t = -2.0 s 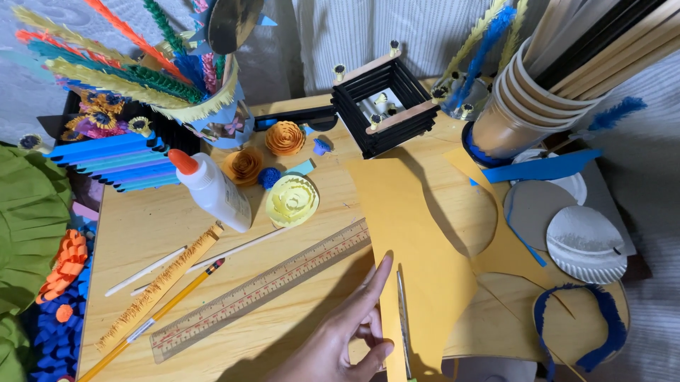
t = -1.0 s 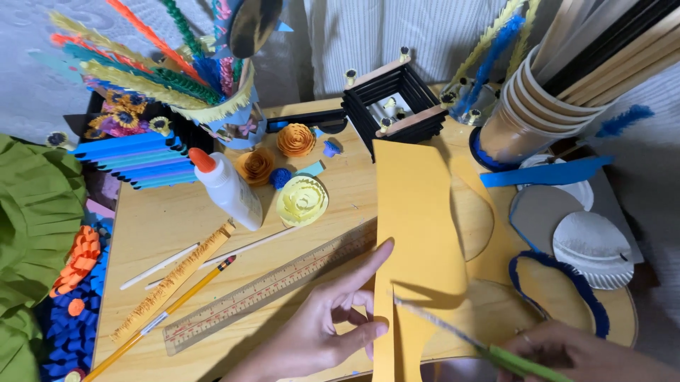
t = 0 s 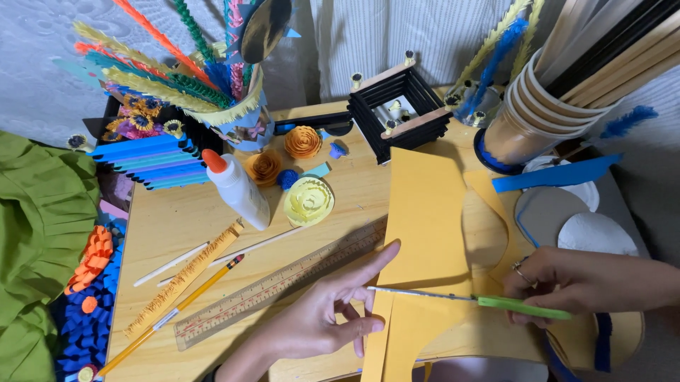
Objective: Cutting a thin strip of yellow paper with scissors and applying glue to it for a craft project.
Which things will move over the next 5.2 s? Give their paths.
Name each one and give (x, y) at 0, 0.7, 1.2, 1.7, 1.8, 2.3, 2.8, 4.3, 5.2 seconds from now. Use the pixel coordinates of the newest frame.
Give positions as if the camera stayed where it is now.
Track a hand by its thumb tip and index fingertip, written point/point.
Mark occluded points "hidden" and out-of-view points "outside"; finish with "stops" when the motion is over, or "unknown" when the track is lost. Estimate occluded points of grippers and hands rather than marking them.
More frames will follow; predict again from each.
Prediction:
green-handled scissors: (476, 300) (486, 286) (507, 253) (491, 319) (491, 324) (496, 308) (489, 317) stops
yellow paper sheet with cutouts: (426, 255) (401, 248) (434, 231) stops
thin yellow paper strip: (375, 340) (361, 306) (357, 292) (417, 321) (407, 316) (412, 291) (421, 323) (409, 335) (409, 339)
left hand: (382, 324)/(397, 245) (357, 263)/(338, 189) (351, 261)/(329, 226) (414, 260)/(396, 260) (427, 272)/(416, 259) (434, 276)/(440, 284) (451, 300)/(459, 314) (448, 290)/(454, 303) (454, 296)/(461, 302)
right hand: (513, 307)/(522, 332) (515, 311)/(519, 329) (541, 291)/(521, 282) outside/(485, 368) outside/(488, 379) (531, 367)/(506, 332) (517, 373)/(506, 369) (511, 360)/(498, 357) (517, 360)/(508, 359)

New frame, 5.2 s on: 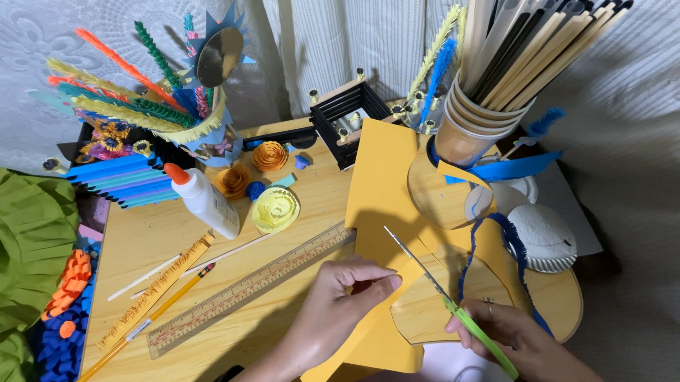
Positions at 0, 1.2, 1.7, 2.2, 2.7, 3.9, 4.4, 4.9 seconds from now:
green-handled scissors: (449, 303) (452, 303) (452, 254) (452, 246) stops
thin yellow paper strip: (363, 327) (366, 327) (335, 293) (332, 291) (332, 291) (318, 267) stops
white glue bottle with orange tip: (206, 204) (206, 204) (206, 204) (200, 204) (391, 235) (365, 280) stops
left hand: (397, 282)/(405, 287) (397, 282)/(406, 287) (318, 250)/(308, 238) (205, 203)/(188, 210) (375, 279)/(358, 244) (320, 314)/(318, 268) stops
right hand: (463, 339)/(458, 340) (464, 330)/(471, 342) (487, 280)/(484, 265) (462, 273)/(460, 268) (433, 235)/(401, 201) (356, 302)/(360, 265) (361, 300)/(366, 262) (354, 300)/(364, 265)

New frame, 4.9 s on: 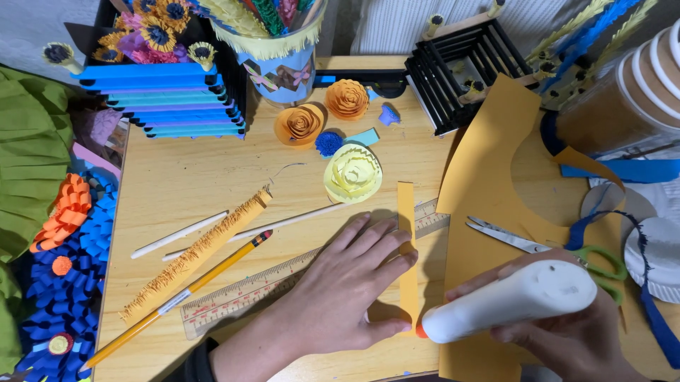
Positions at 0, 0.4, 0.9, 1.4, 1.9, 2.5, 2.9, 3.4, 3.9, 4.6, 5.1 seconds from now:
thin yellow paper strip: (408, 259) (408, 258) (416, 261) (421, 255) (421, 255) (421, 260) (420, 256) (419, 255) (419, 256) (420, 257) (412, 239)
white glue bottle with orange tip: (508, 300) (507, 305) (502, 245) (494, 236) (505, 240) (551, 272) (508, 277) (506, 281) (514, 300) (458, 365) (536, 247)
wooden ruler: (287, 278) (287, 278) (287, 278) (287, 278) (287, 278) (287, 278) (287, 278) (287, 278) (287, 278) (287, 278) (302, 280)
left hand: (411, 326)/(412, 261) (413, 325)/(412, 263) (417, 327)/(419, 262) (441, 325)/(441, 313) (436, 313)/(422, 300) (413, 316)/(413, 303) (419, 321)/(411, 307) (417, 320)/(412, 303) (416, 319)/(412, 304) (420, 324)/(411, 308) (412, 290)/(408, 269)
right hand: (492, 326)/(500, 278) (493, 330)/(504, 293) (516, 239)/(496, 226) (513, 225)/(491, 220) (515, 251)/(518, 220) (555, 291)/(546, 242) (512, 296)/(503, 251) (506, 303)/(493, 259) (502, 327)/(506, 284) (505, 379)/(483, 369) (534, 268)/(542, 223)

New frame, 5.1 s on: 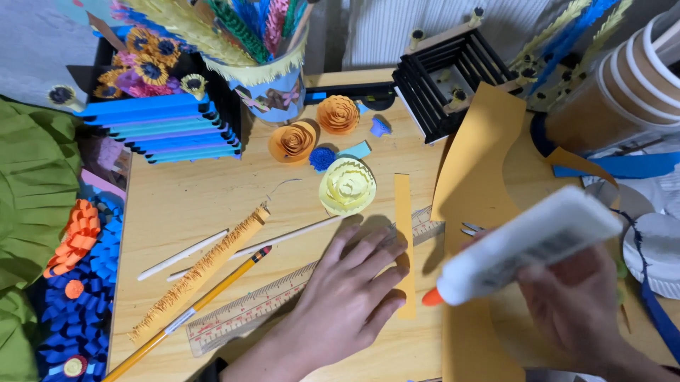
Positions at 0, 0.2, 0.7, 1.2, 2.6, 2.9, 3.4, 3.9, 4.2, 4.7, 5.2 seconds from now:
thin yellow paper strip: (405, 245) (398, 225) (397, 209) (396, 209) (396, 207) (395, 206) (403, 209) (399, 201) stops
white glue bottle with orange tip: (526, 247) (521, 194) (519, 220) (500, 264) (479, 233) (536, 273) (485, 204) (445, 227) (449, 223) (475, 209) (472, 209)
wooden ruler: (297, 292) (294, 288) (292, 278) (350, 235) stops
left hand: (405, 296)/(401, 275) (399, 277)/(399, 249) (397, 261)/(398, 237) (393, 258)/(396, 235) (394, 258)/(397, 234) (394, 260)/(397, 234) (407, 261)/(407, 234) (425, 288)/(433, 278) (421, 282)/(428, 271) (405, 259)/(408, 258) (403, 258)/(412, 254)
right hand: (524, 268)/(531, 223) (524, 222)/(530, 179) (518, 248)/(510, 197) (498, 275)/(476, 238) (467, 258)/(479, 210) (573, 233)/(490, 239) (487, 225)/(487, 194) (462, 216)/(435, 226) (467, 212)/(439, 219) (483, 212)/(478, 190) (480, 210)/(475, 191)

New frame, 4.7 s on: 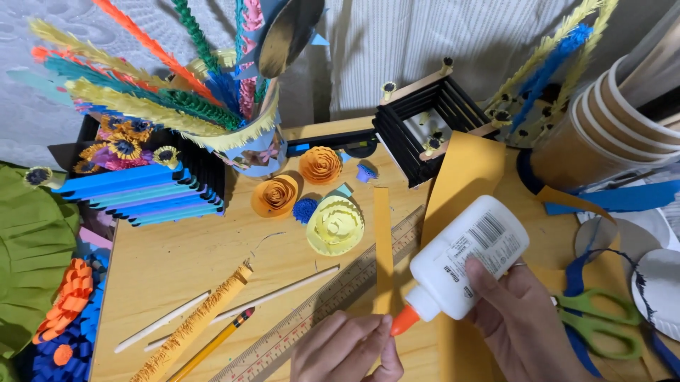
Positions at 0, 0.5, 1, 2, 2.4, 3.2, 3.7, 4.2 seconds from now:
white glue bottle with orange tip: (465, 259) (463, 259) (461, 260) (455, 265) (446, 274) (364, 330) (365, 340) (371, 341)
left hand: (387, 328)/(392, 324) (386, 325)/(396, 320) (390, 325)/(400, 315) (382, 326)/(393, 336) (411, 365)/(412, 335) (389, 352)/(416, 355) (436, 368)/(426, 368) (448, 368)/outside
right hand: (473, 264)/(468, 237) (470, 261)/(465, 238) (468, 261)/(459, 242) (462, 261)/(444, 253) (459, 264)/(432, 268) (414, 349)/(382, 349) (453, 370)/outside outside/(486, 379)

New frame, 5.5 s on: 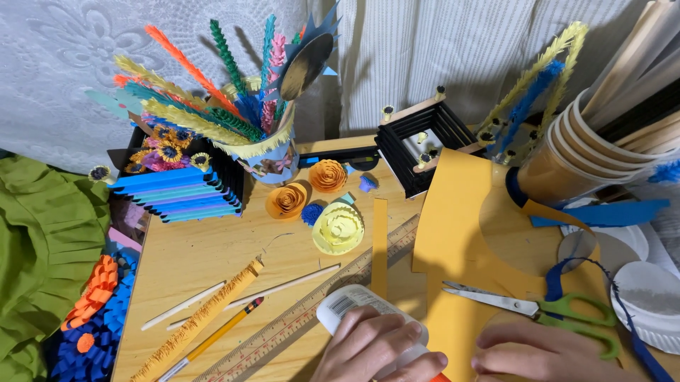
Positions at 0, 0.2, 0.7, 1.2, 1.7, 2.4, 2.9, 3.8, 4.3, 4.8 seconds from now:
left hand: (430, 353)/(443, 359) (431, 352)/(443, 359) (429, 349)/(443, 360) (433, 352)/(445, 360) (436, 355)/(446, 358) (437, 358)/(449, 359) (438, 353)/(445, 359) (434, 362)/(449, 360) (433, 358)/(410, 333) (422, 355)/(426, 350)
right hand: (486, 380)/(474, 362) (491, 381)/(478, 367) (486, 379)/(488, 378) (487, 379)/(489, 381) (490, 380)/outside outside/(482, 379) outside/(478, 374) outside/(484, 380) (463, 380)/(448, 380) (449, 336)/(431, 347)

